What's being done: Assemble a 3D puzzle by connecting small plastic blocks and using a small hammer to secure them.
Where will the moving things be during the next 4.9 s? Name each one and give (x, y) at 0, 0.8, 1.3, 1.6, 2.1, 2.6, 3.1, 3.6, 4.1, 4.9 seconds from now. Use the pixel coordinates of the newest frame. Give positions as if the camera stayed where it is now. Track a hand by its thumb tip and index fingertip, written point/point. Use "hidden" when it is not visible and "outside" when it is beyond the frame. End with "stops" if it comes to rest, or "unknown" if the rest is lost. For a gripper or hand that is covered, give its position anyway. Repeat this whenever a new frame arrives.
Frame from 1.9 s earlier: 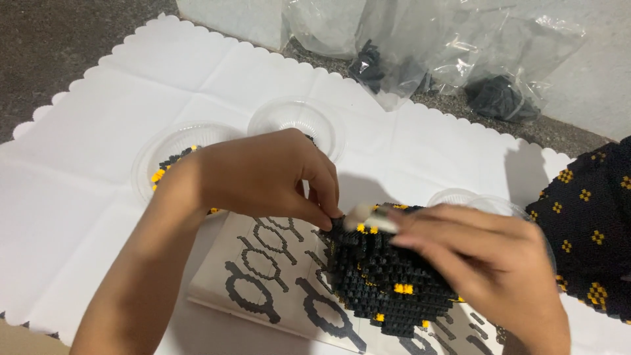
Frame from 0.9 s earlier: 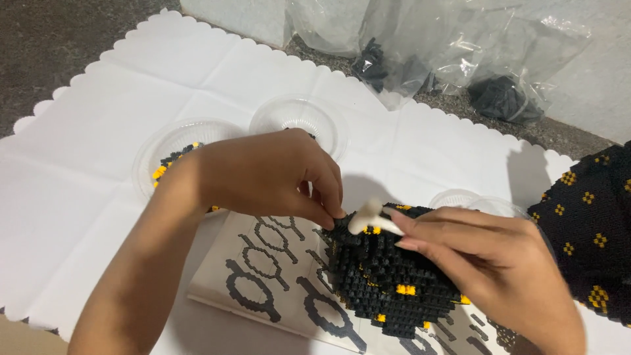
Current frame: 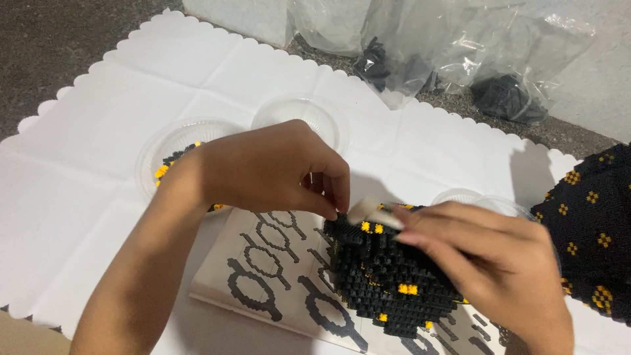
small white hammer: (378, 215) (416, 198) outside (598, 174) (503, 194) (537, 204) (521, 218) (523, 209) (553, 211) (552, 210)
hollow black and yellow block model: (400, 271) (408, 270) (409, 253) (396, 246) (402, 245) (394, 249) (387, 251) (382, 249) stops
left hand: (331, 216)/(339, 215) (347, 205)/(357, 208) (357, 206)/(363, 203) (337, 197)/(345, 194) (346, 194)/(358, 201) (341, 198)/(356, 202) (336, 199)/(350, 203) (338, 199)/(352, 203) stops
right hand: (416, 242)/(397, 235) (443, 225)/(437, 197) outside (571, 192)/(560, 196) (486, 238)/(496, 224) (507, 258)/(532, 241) (491, 282)/(500, 239) (491, 255)/(503, 241) (509, 258)/(550, 249) (513, 239)/(506, 237)

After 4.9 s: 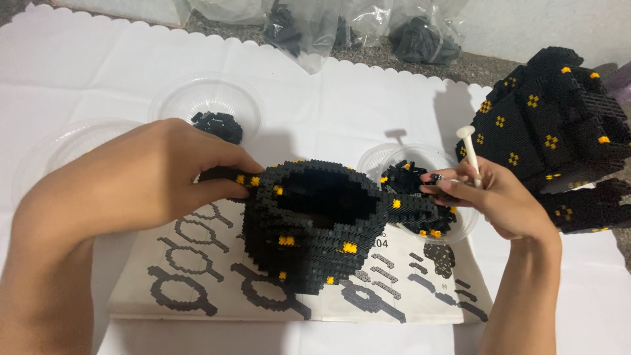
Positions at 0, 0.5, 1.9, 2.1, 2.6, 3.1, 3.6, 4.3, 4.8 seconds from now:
small white hammer: (469, 148) (460, 153) (309, 125) (304, 118) (252, 162) (260, 157) (260, 156) (265, 150) (284, 141)
hollow black and yellow block model: (314, 226) (320, 239) (320, 239) (320, 239) (317, 253) (318, 253) (318, 254) (320, 252) (325, 251)
few small black blocks: (435, 178) (435, 181) (232, 186) (155, 189) (202, 214) (203, 213) (205, 216) (212, 213) hidden
left hand: (240, 187)/(260, 188) (226, 202)/(258, 184) (224, 197)/(220, 192) (186, 200)/(186, 203) (192, 221)/(209, 220) (190, 219)/(213, 220) (194, 226)/(205, 220) (198, 216)/(217, 219) (200, 218)/(215, 220)
right hand: (441, 184)/(435, 183) (439, 181)/(423, 176) (263, 191)/(309, 204) (264, 174)/(303, 192) (237, 223)/(285, 217) (244, 215)/(288, 213) (246, 212)/(291, 211) (246, 203)/(291, 207) (253, 203)/(251, 197)

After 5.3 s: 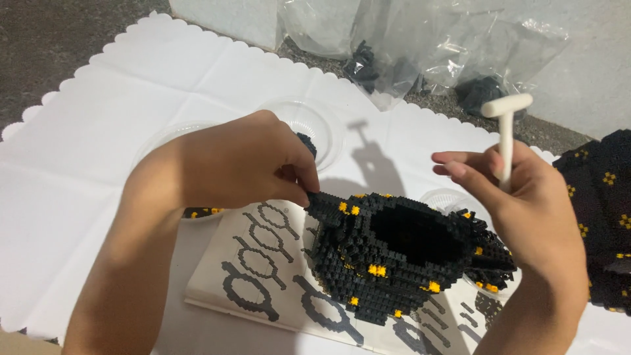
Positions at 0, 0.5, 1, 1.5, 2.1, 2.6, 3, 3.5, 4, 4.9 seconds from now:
small white hammer: (506, 126) (514, 126) (515, 126) (516, 128) (471, 170) stops
right hand: (456, 165)/(493, 179) (460, 164)/(500, 180) (461, 165)/(498, 178) (460, 169)/(505, 182) (446, 227)/(438, 203) (445, 228)/(433, 205) stops

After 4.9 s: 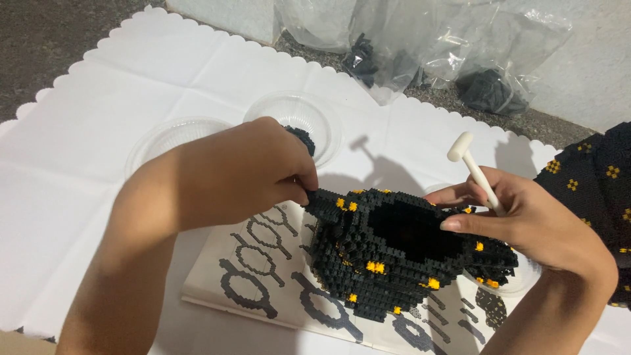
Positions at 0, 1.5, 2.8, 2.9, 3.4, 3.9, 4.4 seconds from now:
small white hammer: (471, 164) (347, 174) (345, 165) (337, 180) (343, 163) (343, 163) (336, 184)
left hand: (304, 194)/(308, 198) (308, 207)/(303, 206) (305, 206)/(299, 204) (304, 207)/(301, 212) (306, 210)/(301, 206) (305, 209)/(297, 211) (302, 211)/(304, 213)
right hand: (446, 222)/(436, 204) (375, 192)/(364, 184) (381, 186)/(373, 198) (370, 199)/(352, 177) (379, 185)/(361, 163) (378, 185)/(363, 157) (377, 203)/(353, 184)

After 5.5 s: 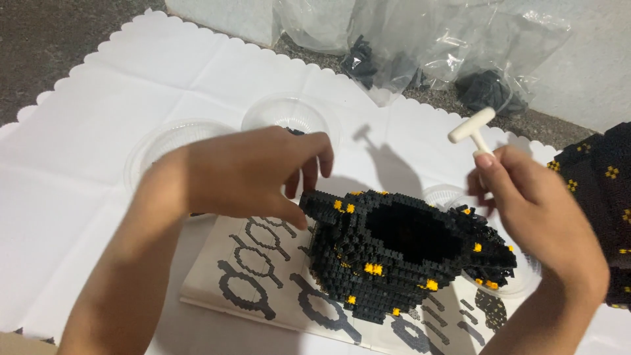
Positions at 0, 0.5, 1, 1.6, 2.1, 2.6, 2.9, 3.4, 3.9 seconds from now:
small white hammer: (478, 139) (433, 164) (472, 157) (467, 156) (460, 163) stops
hollow black and yellow block model: (386, 254) (386, 253) (399, 235) (396, 228) (401, 232) stops
left hand: (306, 231)/(320, 179) (314, 225)/(306, 200) (310, 209)/(315, 190) (308, 210)/(315, 185) (324, 201)/(322, 208) (318, 195)/(324, 205) (314, 197)/(323, 200) (314, 199)/(320, 204) (315, 194)/(322, 183)
right hand: (480, 158)/(473, 192) (422, 224)/(455, 206) (438, 215)/(491, 203) (438, 215)/(486, 200) (436, 232)/(480, 209) (437, 238)/(478, 212) (439, 239)/(481, 213) (439, 237)/(478, 212) (436, 228)/(481, 210)

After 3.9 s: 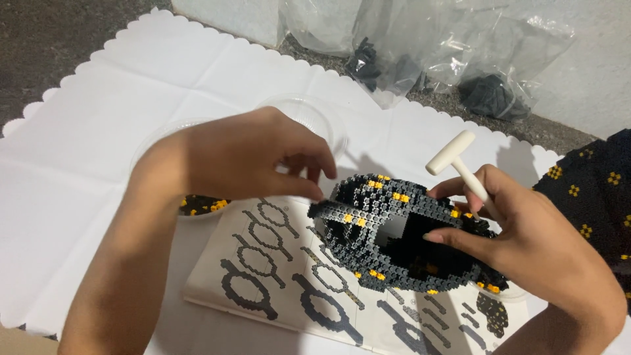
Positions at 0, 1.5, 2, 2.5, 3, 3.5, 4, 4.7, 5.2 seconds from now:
left hand: (319, 195)/(327, 185) (208, 160)/(222, 160) (208, 157)/(224, 158) (317, 187)/(335, 183) (317, 206)/(334, 209) (317, 215)/(333, 210) (323, 213)/(331, 215) (322, 216)/(331, 221) (322, 207)/(332, 219)
right hand: (437, 231)/(483, 214) (435, 235)/(478, 219) (438, 234)/(484, 220) (438, 241)/(486, 217) (447, 238)/(492, 218) stops

